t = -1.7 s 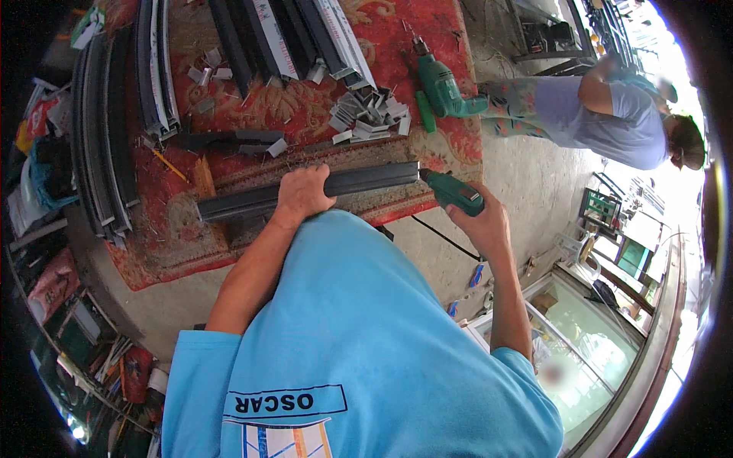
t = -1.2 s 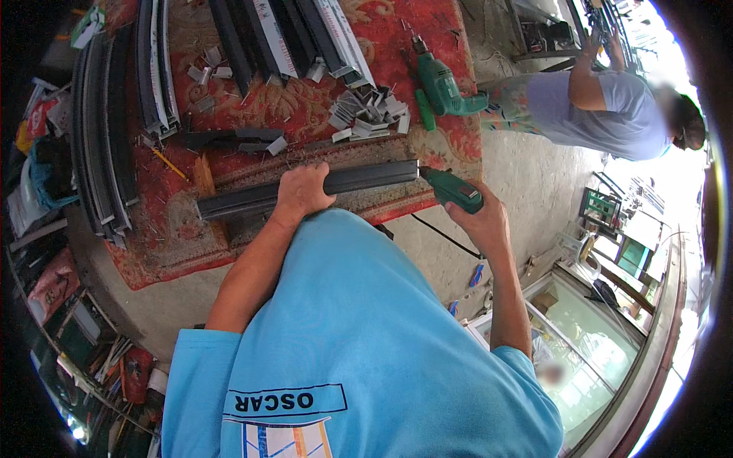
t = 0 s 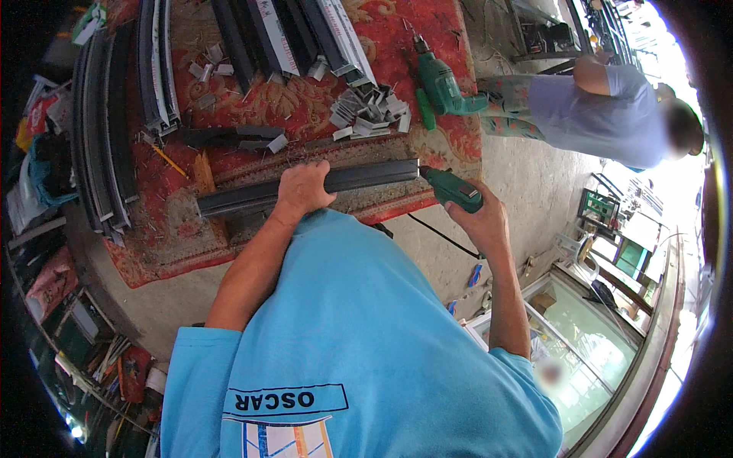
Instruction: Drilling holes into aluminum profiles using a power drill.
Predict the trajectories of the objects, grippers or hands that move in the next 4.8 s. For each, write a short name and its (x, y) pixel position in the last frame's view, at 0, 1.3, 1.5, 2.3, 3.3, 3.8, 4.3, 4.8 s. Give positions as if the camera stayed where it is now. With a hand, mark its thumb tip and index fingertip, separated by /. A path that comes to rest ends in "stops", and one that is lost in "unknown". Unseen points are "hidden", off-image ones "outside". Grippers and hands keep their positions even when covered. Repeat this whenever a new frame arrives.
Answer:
green power drill: (455, 188) (458, 186) (459, 184) (446, 177) (450, 203) (451, 201) (447, 187) (439, 202)
right hand: (449, 205)/(464, 184) (456, 204)/(468, 184) (457, 203)/(468, 180) (446, 195)/(459, 173) (444, 221)/(463, 197) (447, 217)/(462, 196) (445, 207)/(461, 186) (435, 223)/(452, 197)

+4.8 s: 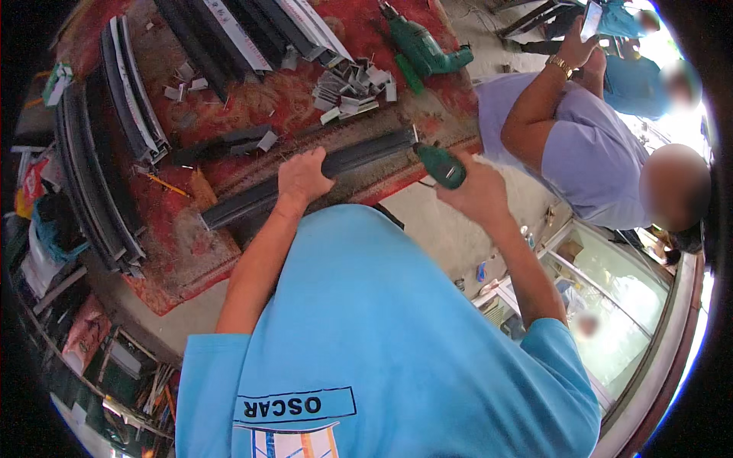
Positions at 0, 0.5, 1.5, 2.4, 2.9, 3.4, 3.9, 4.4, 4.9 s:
green power drill: (442, 165) (462, 156) (221, 240) (222, 233) (223, 232) (213, 235) (211, 241) (204, 232) (203, 245)
right hand: (443, 187)/(455, 157) (458, 181)/(471, 156) (239, 258)/(217, 213) (237, 252)/(216, 209) (236, 250)/(217, 207) (226, 252)/(211, 215) (223, 258)/(210, 220) (218, 254)/(212, 215) (217, 266)/(201, 221)

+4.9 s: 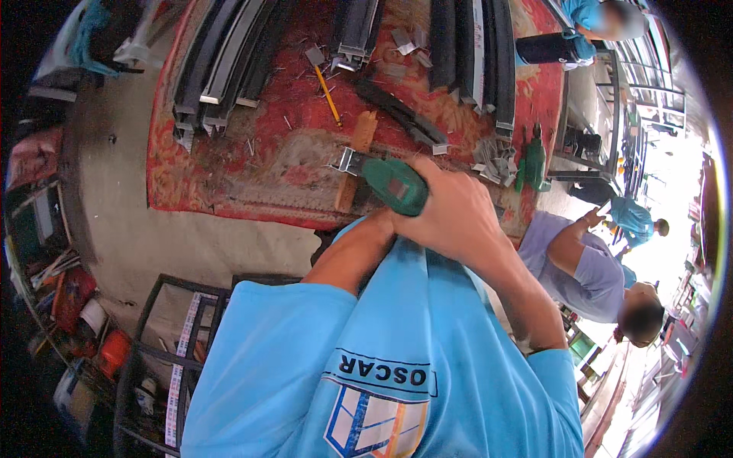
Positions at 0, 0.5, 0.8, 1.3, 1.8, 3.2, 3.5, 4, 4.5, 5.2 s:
green power drill: (395, 184) (401, 204) (396, 203) (394, 202) (393, 203) (415, 200) (355, 175) (415, 197) (475, 218) (537, 253)
dark aluminum profile: (421, 187) (422, 184) (422, 185) (423, 184) (424, 184) (438, 189) (429, 185) (417, 177) (414, 179) (388, 184)
left hand: (411, 177)/(408, 172) (412, 180)/(409, 176) (414, 185)/(411, 181) (423, 189)/(419, 186) (433, 189)/(430, 189) (454, 237)/(455, 229) (414, 184)/(415, 176) (356, 197)/(364, 188) (421, 190)/(427, 175) (382, 207)/(379, 167)
right hand: (402, 214)/(411, 165) (408, 231)/(416, 190) (397, 227)/(411, 190) (396, 223)/(411, 185) (398, 225)/(411, 188) (356, 213)/(358, 195) (366, 202)/(375, 187) (358, 201)/(362, 187) (468, 251)/(491, 204) (532, 279)/(544, 246)

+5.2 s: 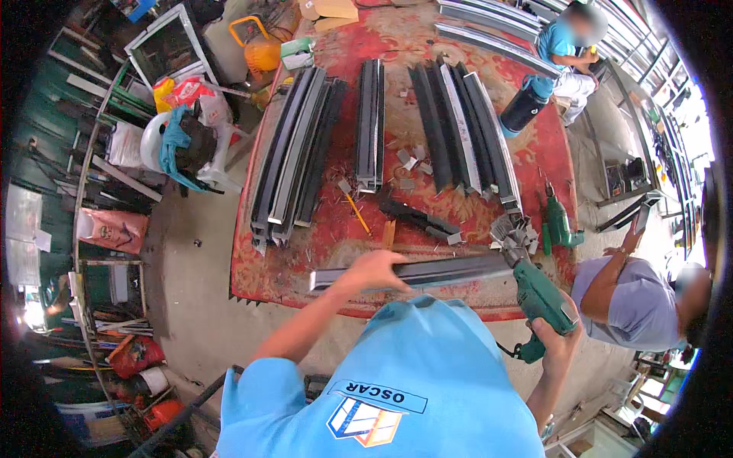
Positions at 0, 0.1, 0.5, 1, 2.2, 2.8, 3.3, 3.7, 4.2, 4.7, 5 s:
green power drill: (541, 298) (541, 293) (519, 275) (516, 289) (521, 302) (520, 315) (524, 330) (524, 333) (532, 326) (552, 311) (549, 303)
dark aluminum profile: (412, 275) (406, 255) (324, 155) (325, 145) (323, 157) stops
dark aluminum profile: (432, 126) (432, 126) (432, 126) (432, 126) (440, 121) (445, 161) (477, 242) (454, 271) (454, 268) (453, 272) (452, 274)
left hand: (406, 292)/(404, 263) (383, 288)/(377, 259) (327, 182)/(306, 174) (322, 169)/(317, 155) (422, 181)/(429, 165) (433, 205)/(428, 186) (440, 257)/(449, 223) (425, 279)/(441, 257) (424, 279)/(436, 255) (451, 288)/(461, 259) (449, 279)/(454, 266)
right hand: (536, 322)/(552, 289) (536, 318)/(551, 284) (515, 298)/(527, 271) (507, 309)/(521, 287) (513, 317)/(529, 302) (511, 330)/(528, 311) (514, 346)/(529, 326) (514, 350)/(529, 329) (525, 342)/(538, 322) (546, 322)/(558, 312) (544, 314)/(555, 304)

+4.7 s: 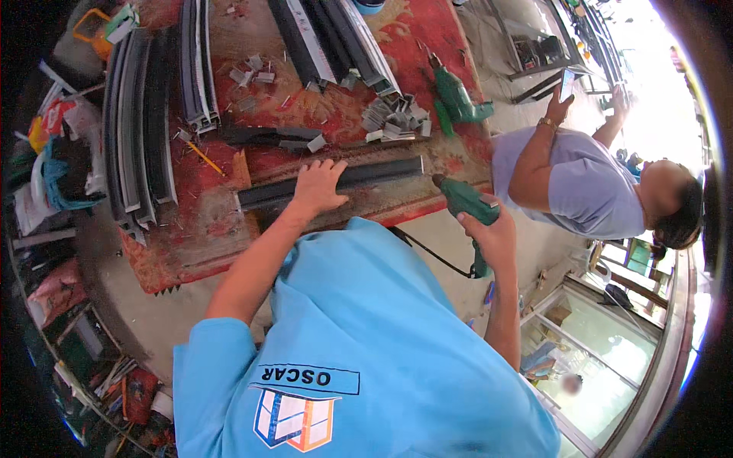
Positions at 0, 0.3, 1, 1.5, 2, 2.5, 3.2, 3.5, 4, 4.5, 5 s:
green power drill: (467, 202) (462, 192) (457, 191) (457, 191) (456, 191) (458, 191) (458, 190) (458, 189) (453, 181) (452, 182) (453, 191)
right hand: (462, 217)/(477, 201) (458, 208)/(471, 192) (453, 206)/(470, 187) (454, 206)/(467, 191) (452, 206)/(467, 189) (452, 206)/(468, 188) (453, 205)/(468, 187) (453, 204)/(469, 186) (452, 197)/(465, 174) (453, 199)/(463, 175) (451, 208)/(461, 184)

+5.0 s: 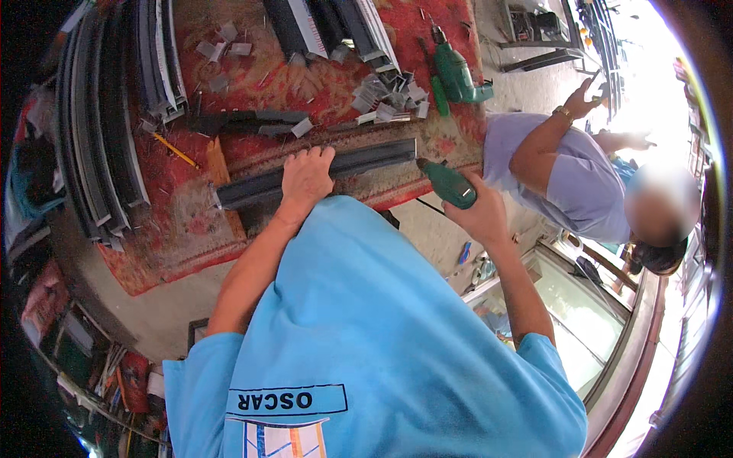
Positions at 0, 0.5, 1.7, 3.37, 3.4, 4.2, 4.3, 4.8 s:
green power drill: (450, 184) (440, 183) (453, 176) (450, 157) (452, 159) (452, 161) (461, 163) (341, 198)
left hand: (326, 175)/(326, 158) (320, 173)/(324, 155) (318, 177)/(317, 155) (319, 173)/(320, 159) (320, 173)/(320, 159) (318, 171)/(320, 157) (319, 170)/(320, 156) (343, 158)/(345, 149)
right hand: (447, 203)/(458, 177) (441, 202)/(452, 170) (450, 196)/(464, 169) (452, 176)/(459, 148) (452, 176)/(459, 147) (453, 178)/(463, 152) (459, 181)/(472, 153) (349, 233)/(356, 169)

